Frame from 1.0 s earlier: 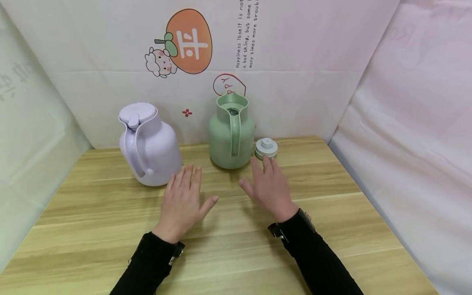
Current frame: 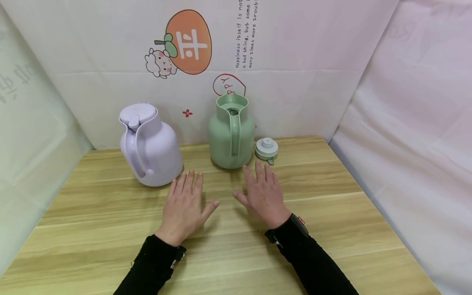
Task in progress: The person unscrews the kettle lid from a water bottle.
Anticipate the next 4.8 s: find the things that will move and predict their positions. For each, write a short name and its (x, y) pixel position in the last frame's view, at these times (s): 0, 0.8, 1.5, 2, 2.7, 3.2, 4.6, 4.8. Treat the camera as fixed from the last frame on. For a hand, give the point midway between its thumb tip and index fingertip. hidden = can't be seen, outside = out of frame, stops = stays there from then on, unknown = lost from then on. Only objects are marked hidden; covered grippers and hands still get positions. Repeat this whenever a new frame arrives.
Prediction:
purple kettle: (152, 152) (152, 152) (152, 152) (152, 152) (150, 150) (151, 151) (164, 165) (165, 167)
purple kettle lid: (137, 115) (137, 115) (137, 115) (137, 115) (137, 113) (138, 114) (152, 127) (154, 128)
left hand: (213, 187) (199, 178) (97, 141) (104, 140) (127, 138) (128, 137) (138, 151) (139, 152)

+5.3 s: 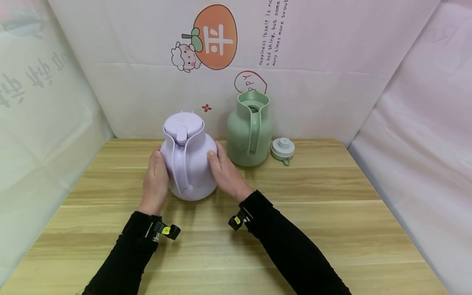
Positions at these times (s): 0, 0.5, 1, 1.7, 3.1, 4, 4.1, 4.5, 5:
purple kettle: (189, 164) (194, 168) (199, 171) (204, 174) (212, 178) stops
purple kettle lid: (184, 125) (189, 129) (195, 132) (201, 135) (209, 138) stops
left hand: (166, 147) (170, 150) (174, 154) (178, 158) (185, 161) stops
right hand: (216, 143) (222, 147) (227, 151) (234, 154) (243, 158) (243, 159) (243, 159) (244, 160) (232, 170)

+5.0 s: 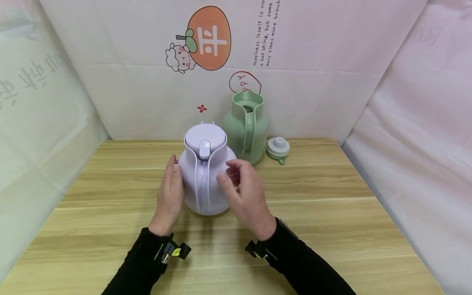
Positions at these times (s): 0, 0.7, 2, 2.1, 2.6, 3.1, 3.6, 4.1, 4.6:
right hand: (227, 169) (199, 184) (197, 180) (197, 179) (197, 183) stops

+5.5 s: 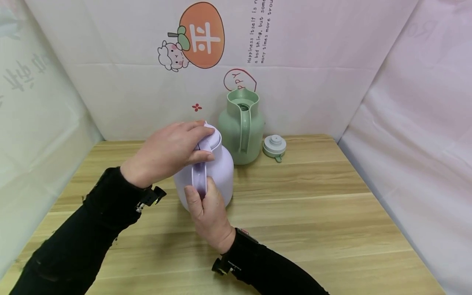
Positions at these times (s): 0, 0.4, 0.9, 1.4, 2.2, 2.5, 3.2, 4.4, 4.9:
left hand: (216, 147) (214, 151) (217, 150) (222, 149) (215, 144) (221, 138) (219, 140) stops

